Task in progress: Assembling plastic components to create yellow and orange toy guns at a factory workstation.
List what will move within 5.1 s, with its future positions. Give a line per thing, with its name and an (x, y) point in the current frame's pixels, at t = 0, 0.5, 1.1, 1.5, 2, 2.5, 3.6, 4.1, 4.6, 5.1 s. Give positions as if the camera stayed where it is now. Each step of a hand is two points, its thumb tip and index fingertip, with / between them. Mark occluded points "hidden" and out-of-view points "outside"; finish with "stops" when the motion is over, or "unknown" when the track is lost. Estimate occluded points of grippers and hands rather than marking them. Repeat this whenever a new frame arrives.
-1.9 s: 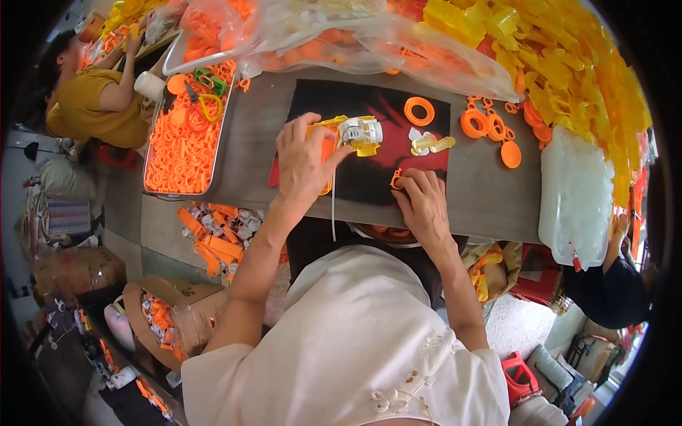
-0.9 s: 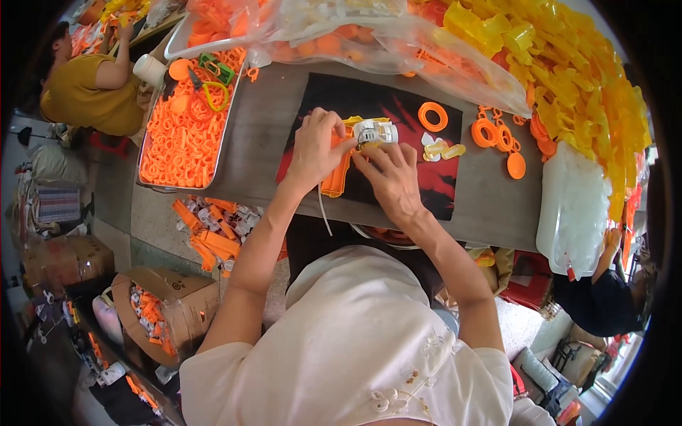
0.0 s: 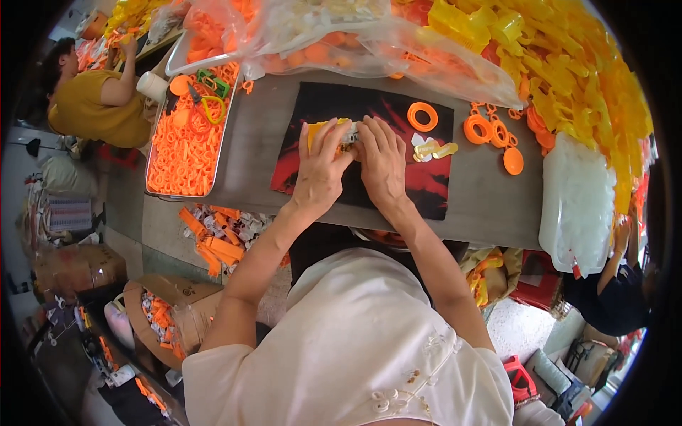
partly assembled yellow and orange toy gun: (341, 135) (354, 129) (277, 84) (267, 86) stops
yellow toy gun half shell: hidden hidden hidden hidden (394, 121) (347, 138) stops
white motor unit with tube: hidden hidden hidden hidden hidden hidden (215, 221) (202, 219) (246, 205) (268, 181)
orange battery holder: hidden hidden hidden hidden hidden hidden (243, 271) (218, 247) (295, 218) (301, 212)
left hand: (338, 159)/(355, 150) (343, 144)/(352, 125) (267, 102)/(267, 80) (346, 177)/(358, 169) (367, 215)/(378, 203) (215, 242)/(209, 237) (222, 224)/(202, 214) (199, 225)/(184, 215) (212, 221)/(225, 180) (237, 189)/(246, 153)
right hand: (361, 146)/(362, 123) (360, 148)/(362, 121) (463, 82)/(464, 73) (482, 39)/(494, 46) (408, 84)/(385, 76) (362, 117)/(352, 98) (346, 179)/(332, 176) (337, 198)/(322, 196) (288, 206)/(277, 183) (323, 177)/(312, 181)

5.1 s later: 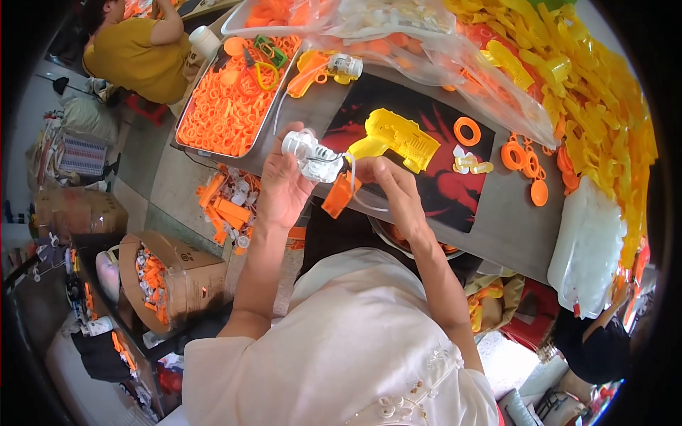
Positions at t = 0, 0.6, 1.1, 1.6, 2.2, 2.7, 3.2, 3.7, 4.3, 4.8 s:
yellow toy gun half shell: (396, 137) (396, 137) (396, 137) (396, 137) (397, 139) (397, 136) (410, 136) (395, 130) (405, 123) (423, 128)
white motor unit with tube: (313, 157) (326, 171) (402, 180) (435, 172) (429, 178) (426, 181) (424, 172) (422, 163) stops
orange battery holder: (341, 194) (370, 182) (371, 173) (396, 164) (523, 237) (456, 213) (456, 213) (456, 213) (447, 205) (454, 202)
left hand: (283, 155)/(297, 123) (314, 183)/(325, 137) (390, 162)/(398, 151) (437, 156)/(448, 142) (383, 129)/(371, 103) (384, 138)/(388, 121) (394, 141)/(400, 125) (377, 128)/(377, 108) (396, 144)/(390, 138) (417, 169)/(425, 153)
right hand: (369, 165)/(354, 167) (375, 161)/(370, 157) (404, 148)/(398, 138) (453, 145)/(445, 133) (455, 181)/(455, 184) (415, 161)/(416, 161) (420, 162)/(423, 163) (401, 148)/(410, 147) (450, 223)/(463, 202) (458, 215)/(465, 194)

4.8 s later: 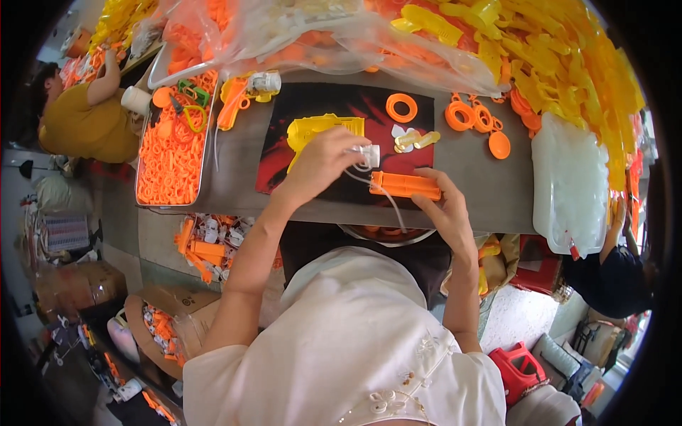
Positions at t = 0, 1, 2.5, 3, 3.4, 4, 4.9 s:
yellow toy gun half shell: (323, 130) (323, 130) (312, 130) (330, 134) (343, 135) stops
white motor unit with tube: (365, 155) (362, 170) hidden (363, 146) (373, 143) stops
orange battery holder: (405, 185) (327, 154) (322, 150) (316, 143) (321, 137) (327, 142) (321, 159)
left hand: (360, 163)/(364, 144) (319, 161)/(311, 135) (334, 163)/(331, 143) (329, 155)/(326, 138) (324, 159)/(323, 147) (327, 162)/(324, 153) (333, 146)/(335, 127)
right hand: (415, 196)/(417, 172) (353, 199)/(337, 192) (352, 130)/(344, 123) (368, 141)/(355, 130) (400, 130)/(397, 119) (475, 93)/(470, 82) (351, 172)/(353, 162)

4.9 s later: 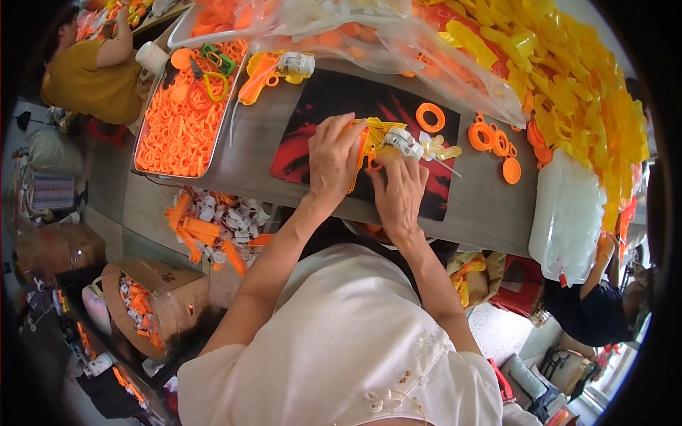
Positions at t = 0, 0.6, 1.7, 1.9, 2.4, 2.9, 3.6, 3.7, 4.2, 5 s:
yellow toy gun half shell: (376, 134) (376, 132) (375, 150) (374, 149) (383, 151) (383, 151) (376, 145) stops
white motor unit with tube: (404, 143) (404, 143) (388, 134) (391, 134) (396, 133) (388, 129) (361, 127) (368, 130) (368, 125) (380, 128)
orange battery holder: (357, 154) (349, 151) (359, 147) (361, 145) (359, 179) (359, 179) (359, 179) (359, 179) (359, 179) (333, 176)
orange ring trigger: (373, 163) hidden (359, 163) (359, 161) (349, 162) (349, 162) (349, 162) (349, 162) (349, 162) (344, 155)
left hand: (356, 142)/(362, 122) (368, 144)/(363, 124) (363, 148)/(362, 139) (366, 142)/(362, 134) (352, 135)/(343, 133) (373, 138)/(386, 112) (359, 139)/(365, 112) (361, 140)/(368, 113) (358, 139)/(368, 109) (363, 139)/(382, 113)
right hand: (370, 171)/(375, 161) (382, 179)/(371, 157) (386, 144)/(395, 127) (386, 146)/(396, 129) (392, 148)/(402, 122) (391, 144)/(406, 119) (361, 159)/(363, 149) (360, 164)/(361, 147) (375, 169)/(390, 119) (371, 157)/(400, 104)

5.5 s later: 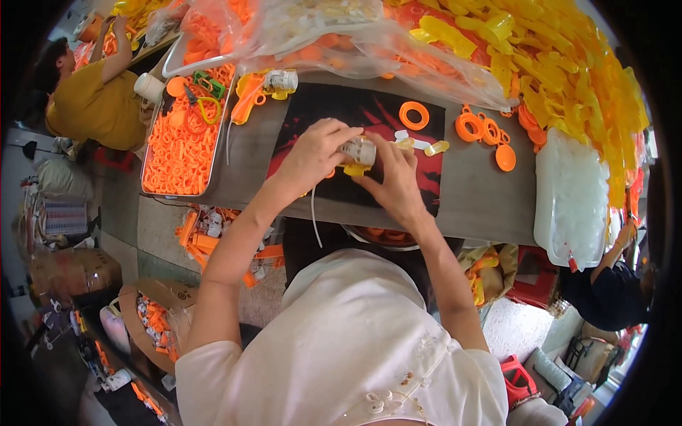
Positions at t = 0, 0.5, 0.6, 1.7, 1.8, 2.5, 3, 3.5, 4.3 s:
yellow toy gun half shell: (353, 166) (345, 162) (345, 160) (307, 147) (296, 147) (272, 106) stops
white motor unit with tube: (358, 150) (355, 150) (356, 151) (335, 153) (316, 144) (290, 99) stops
orange battery holder: (314, 172) (318, 166) (319, 152) hidden hidden (256, 121) stops
orange ring trigger: (331, 170) (330, 177) hidden hidden hidden hidden (271, 121) stops
yellow toy gun half shell: (444, 35) (444, 35) (444, 35) (444, 35) (444, 35) (444, 35) (450, 31) (337, 149) (344, 139)
left hand: (347, 153)/(358, 131) (341, 154)/(334, 145) (343, 161)/(336, 153) (320, 182)/(323, 157) (297, 169)/(301, 145) (294, 180)/(292, 167) (291, 200)/(282, 185) (279, 201)/(278, 190) (231, 223)/(215, 217)
right hand: (358, 179)/(369, 132) (362, 182)/(357, 148) (361, 182)/(356, 149) (335, 180)/(341, 151) (336, 179)/(345, 149) (496, 101)/(499, 95) (483, 51)/(486, 42) (379, 137)/(381, 128) (410, 165)/(408, 156)

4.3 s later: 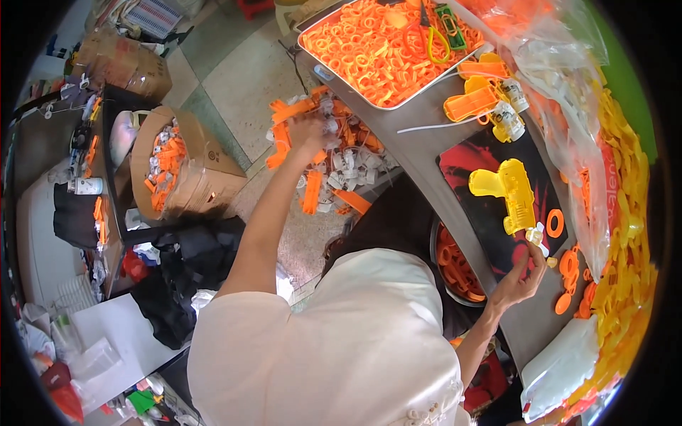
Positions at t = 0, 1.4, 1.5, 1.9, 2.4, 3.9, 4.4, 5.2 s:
yellow toy gun half shell: (509, 192) (509, 192) (509, 192) (509, 192) (509, 196) (522, 187) (526, 193) (526, 193)
white motor unit with tube: hidden (503, 221) (513, 228) (541, 276) hidden (508, 225) (508, 221) (528, 232)
orange battery holder: hidden (447, 219) (453, 229) (491, 276) (529, 303) (521, 264) (517, 262) (517, 219)
left hand: (331, 140)/(320, 122) (502, 208)/(506, 197) (506, 213)/(509, 203) (519, 185)/(530, 168) (500, 185)/(508, 169) (505, 192)/(505, 184) (503, 219)/(519, 196) (493, 215)/(505, 189)
right hand: (527, 251)/(532, 245) (502, 224)/(513, 210) (504, 228)/(514, 216) (568, 286)/(560, 282) (514, 229)/(517, 223) (518, 263)/(538, 257) (509, 278)/(527, 271) (491, 241)/(515, 226)

